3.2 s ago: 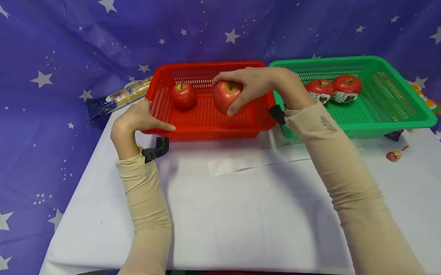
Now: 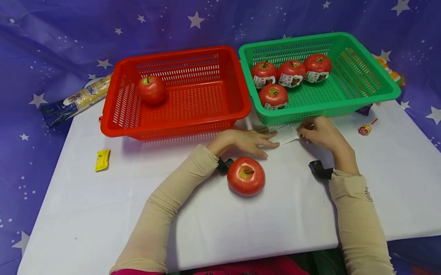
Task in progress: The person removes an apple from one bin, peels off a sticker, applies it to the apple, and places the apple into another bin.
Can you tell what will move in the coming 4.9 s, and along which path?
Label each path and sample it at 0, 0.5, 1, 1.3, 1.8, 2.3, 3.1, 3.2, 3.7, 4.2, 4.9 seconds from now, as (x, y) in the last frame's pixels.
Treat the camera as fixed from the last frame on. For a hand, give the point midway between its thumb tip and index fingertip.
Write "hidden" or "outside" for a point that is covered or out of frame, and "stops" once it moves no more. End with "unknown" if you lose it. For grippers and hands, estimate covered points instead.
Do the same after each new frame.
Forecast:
red apple: (246, 176) (246, 176) (246, 181) (248, 174) (246, 156) (246, 155) (245, 153) (246, 153) (245, 155) (242, 155) (241, 155)
white sticker with apple picture: (303, 134) (360, 119) (296, 146) (274, 146) (268, 150) (263, 150) (259, 149) (259, 149) (255, 153) (251, 154) (244, 153)
left hand: (272, 151) (272, 151) (257, 170) (254, 172) (257, 146) (256, 146) (255, 148) (257, 148) (254, 149) (249, 150) (244, 148)
right hand: (301, 130) (359, 115) (292, 143) (275, 143) (266, 151) (259, 157) (256, 154) (256, 154) (266, 154) (265, 149) (252, 144)

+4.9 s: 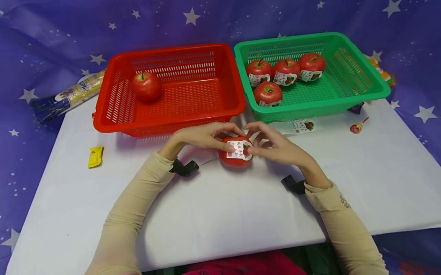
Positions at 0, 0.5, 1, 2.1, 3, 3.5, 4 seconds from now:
red apple: (236, 151) (240, 155) (247, 157) (312, 65) (294, 95) (292, 93) (289, 90)
white sticker with apple picture: (239, 150) (242, 155) (249, 162) (317, 72) (292, 102) (290, 101) hidden
left hand: (239, 145) (242, 148) (258, 133) (267, 104) (266, 95) (264, 96) unknown
right hand: (247, 141) (250, 145) (239, 157) (307, 69) (297, 90) (293, 83) (243, 40)

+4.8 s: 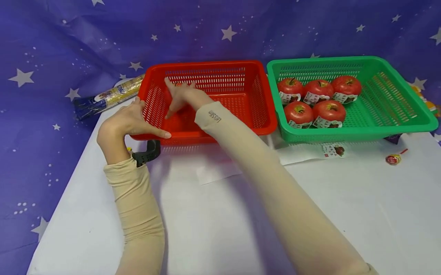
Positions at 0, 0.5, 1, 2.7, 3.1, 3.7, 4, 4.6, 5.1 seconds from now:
red apple: (178, 100) (176, 103) (180, 110) (263, 182) (266, 181) stops
white sticker with apple picture: (334, 150) (334, 150) (334, 150) (334, 150) (334, 150) (338, 148) (340, 147) (343, 145) (396, 146)
right hand: (165, 96) (163, 101) (168, 105) (255, 182) (262, 178) (320, 149) (325, 153) (339, 147) (404, 138)

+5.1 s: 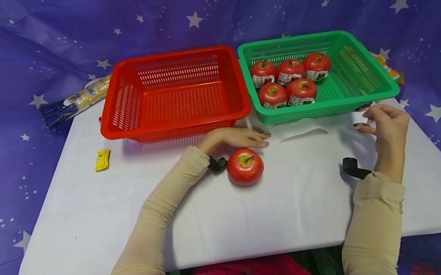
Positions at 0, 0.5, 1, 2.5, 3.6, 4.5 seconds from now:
red apple: (245, 167) (245, 167) (245, 167) (245, 167) (249, 151) (248, 151)
white sticker with apple picture: (360, 119) (281, 141) (271, 135) (275, 130) (261, 146) (252, 150)
left hand: (267, 145) (267, 143) (265, 145) (266, 135) (255, 144) (252, 146)
right hand: (367, 110) (278, 132) (265, 134) (278, 126) (257, 147) (264, 141)

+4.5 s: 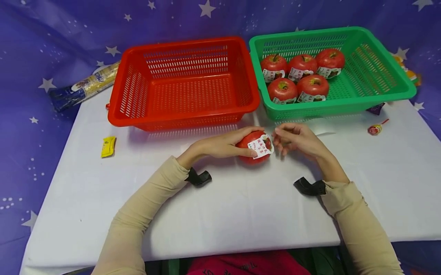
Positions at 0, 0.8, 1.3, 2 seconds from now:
red apple: (255, 147) (254, 149) (263, 151) (333, 118)
white sticker with apple picture: (260, 146) (258, 149) (269, 154) (340, 135)
left hand: (260, 142) (260, 145) (268, 141) (282, 86)
right hand: (271, 138) (268, 139) (263, 144) (321, 129)

